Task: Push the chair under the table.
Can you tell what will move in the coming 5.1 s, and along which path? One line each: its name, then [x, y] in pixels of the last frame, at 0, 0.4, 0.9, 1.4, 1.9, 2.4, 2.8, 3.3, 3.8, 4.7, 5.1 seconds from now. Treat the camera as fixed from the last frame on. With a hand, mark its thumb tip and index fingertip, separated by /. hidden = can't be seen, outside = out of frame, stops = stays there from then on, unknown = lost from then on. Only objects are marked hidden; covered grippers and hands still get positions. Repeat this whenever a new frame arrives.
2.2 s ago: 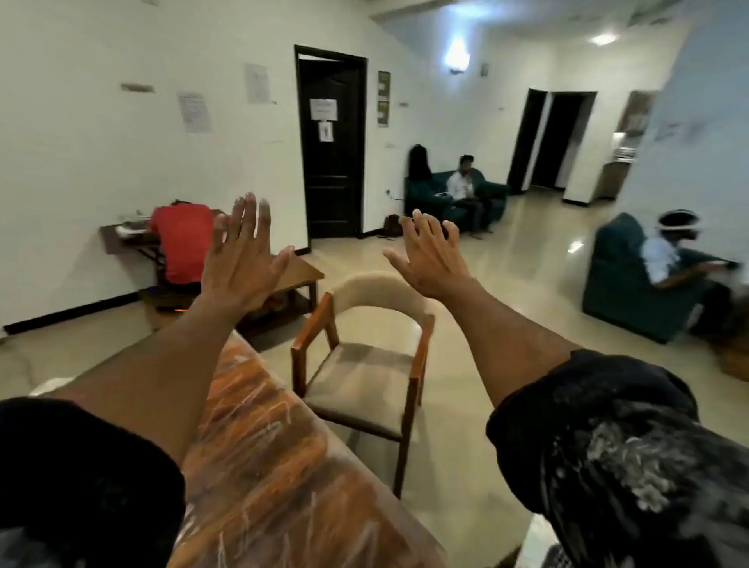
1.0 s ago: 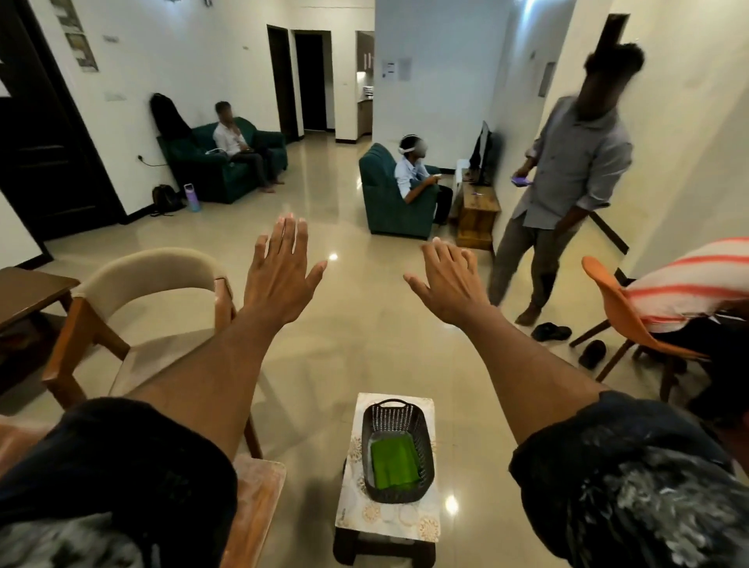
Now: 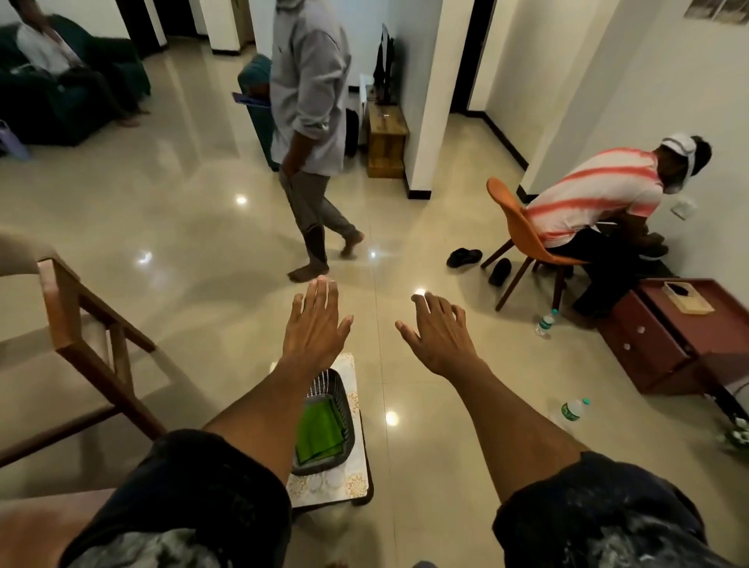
left hand: [348, 315]/[329, 281] [375, 301]/[357, 274] [375, 280]/[357, 257] [345, 240]/[325, 221] [306, 217]/[283, 203] [277, 199]/[251, 190] [223, 205]/[193, 200] [164, 201]/[131, 198] [102, 217]/[66, 221] [20, 245]/outside [21, 244]/outside
right hand: [401, 322]/[417, 304] [425, 304]/[435, 291] [422, 272]/[425, 265] [377, 221]/[378, 219] [339, 193]/[338, 193] [295, 173]/[290, 177] [242, 180]/[237, 185] [185, 182]/[180, 185] [105, 182]/[98, 191] [16, 214]/outside outside

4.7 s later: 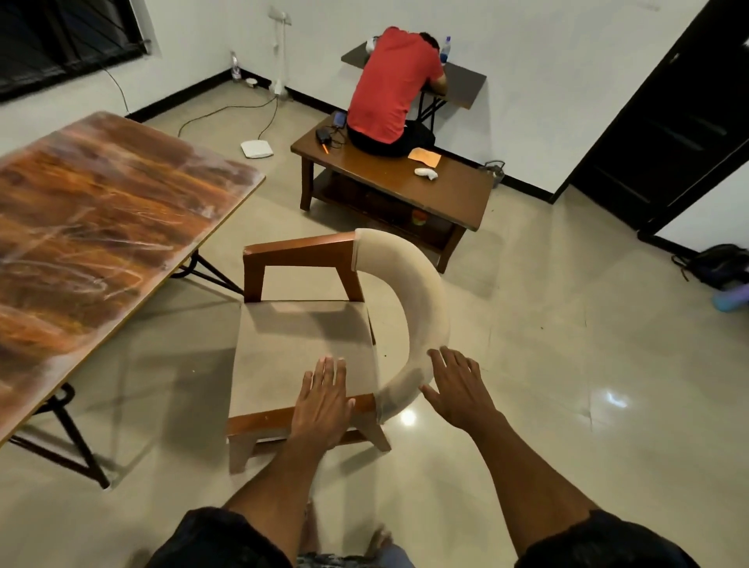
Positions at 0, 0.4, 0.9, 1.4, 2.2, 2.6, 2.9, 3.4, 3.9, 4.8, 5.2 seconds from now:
wooden armchair with beige upholstery: [328, 337] [328, 337] [322, 350] [318, 354] [251, 382] [251, 379] [254, 378] [270, 380] [266, 380] [242, 375] [236, 374]
left hand: [354, 392]/[339, 355] [376, 386]/[358, 344] [451, 378]/[411, 340] [436, 372]/[410, 344] [349, 425]/[296, 399] [339, 418]/[304, 396] [337, 411]/[312, 392] [378, 429]/[342, 409] [342, 412]/[300, 399] [309, 416]/[259, 399] [304, 422]/[256, 400]
right hand: [420, 383]/[433, 354] [433, 355]/[420, 315] [455, 307]/[426, 280] [441, 310]/[415, 292] [369, 365]/[340, 343] [373, 358]/[344, 334] [374, 354]/[345, 333] [388, 357]/[360, 333] [380, 352]/[353, 330] [352, 340]/[324, 322] [348, 341]/[321, 325]

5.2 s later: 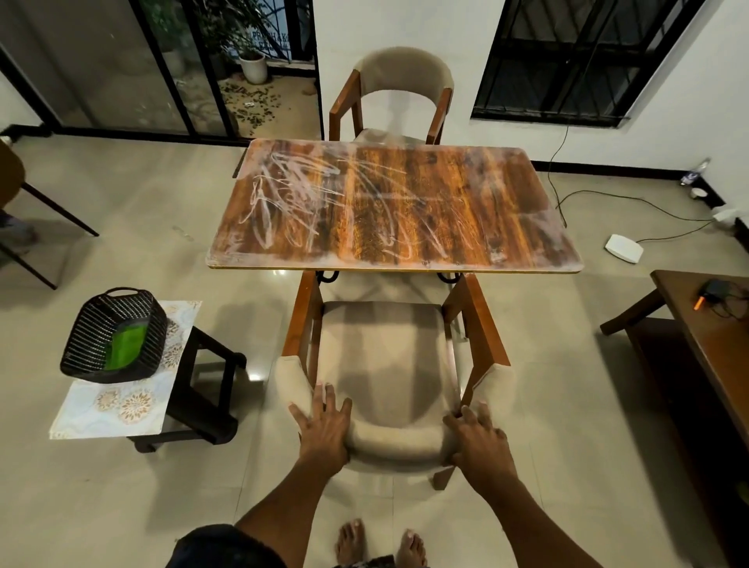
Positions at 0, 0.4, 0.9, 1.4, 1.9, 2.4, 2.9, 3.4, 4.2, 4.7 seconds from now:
wooden armchair with beige upholstery: [386, 369] [385, 367] [403, 374] [341, 331] [341, 331] [341, 331] [341, 331] [341, 331] hidden hidden
left hand: [342, 452]/[344, 394] [344, 447]/[345, 392] [369, 452]/[369, 385] [586, 358]/[562, 306] [655, 315]/[621, 271] [666, 259]/[634, 227] [678, 215]/[650, 188] [676, 173]/[647, 150] [632, 165]/[589, 175] [633, 116]/[588, 125]
right hand: [443, 460]/[444, 418] [446, 454]/[444, 414] [484, 412]/[500, 384] [631, 358]/[645, 343] [704, 332]/[715, 320] [714, 268]/[724, 263] [723, 215]/[726, 217] [728, 176]/[716, 181] [678, 154]/[662, 157] [657, 121]/[639, 127]

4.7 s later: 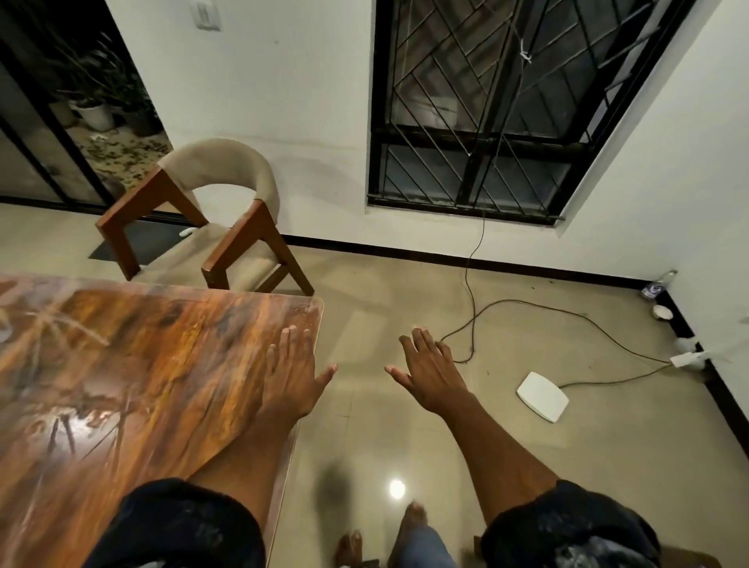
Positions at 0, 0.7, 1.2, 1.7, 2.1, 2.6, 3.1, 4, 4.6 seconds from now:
left hand: [336, 353]/[309, 332] [360, 279]/[328, 259] [360, 259]/[329, 245] [355, 212]/[326, 200] [340, 196]/[311, 188] [317, 155]/[284, 159] [286, 148]/[259, 149] [250, 142]/[226, 151] [262, 150]/[235, 154]
right hand: [389, 362]/[404, 339] [396, 272]/[398, 255] [396, 253]/[398, 242] [383, 199]/[385, 195] [369, 184]/[369, 178] [337, 129]/[330, 147] [303, 137]/[303, 141] [248, 134]/[232, 131] [246, 143]/[222, 139]

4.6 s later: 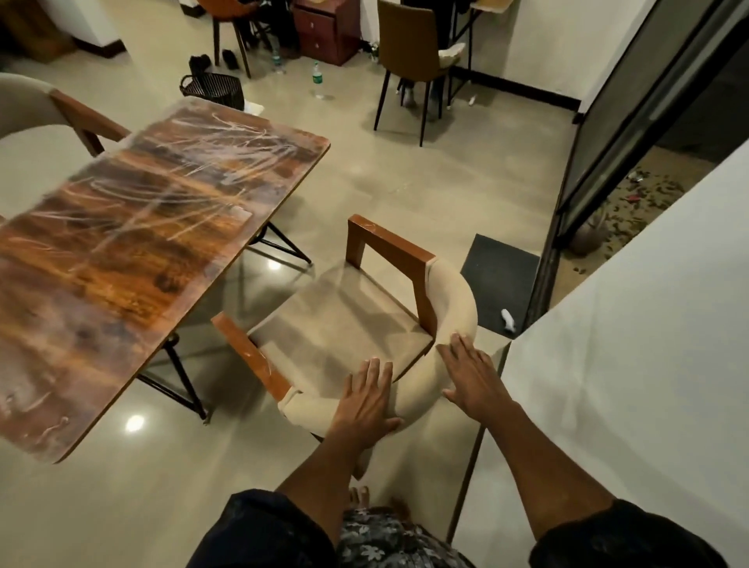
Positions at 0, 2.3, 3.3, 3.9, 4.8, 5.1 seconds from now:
wooden armchair with beige upholstery: [351, 334] hidden [345, 295] [337, 290] [341, 286] [342, 282]

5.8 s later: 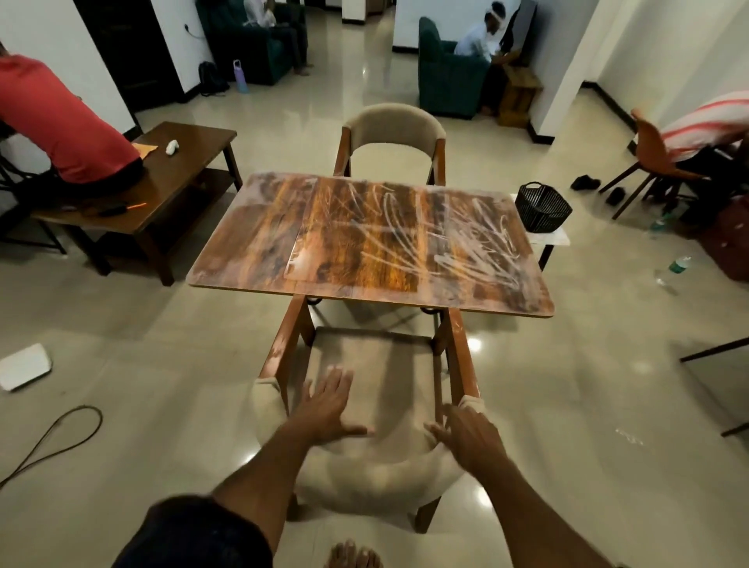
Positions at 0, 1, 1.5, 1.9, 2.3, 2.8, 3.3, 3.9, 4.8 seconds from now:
left hand: [378, 425]/[349, 363] [523, 324]/[502, 278] [613, 353]/[596, 307] [621, 340]/[608, 300] [612, 287]/[598, 256] [608, 271]/[591, 242] [627, 253]/[606, 226] [617, 248]/[596, 226] [618, 205]/[601, 187]
right hand: [423, 423]/[439, 414] [595, 328]/[609, 309] [681, 371]/[693, 358] [687, 352]/[698, 344] [673, 301]/[683, 297] [655, 279]/[661, 274] [671, 252]/[672, 246] [651, 246]/[650, 241] [645, 207]/[646, 206]

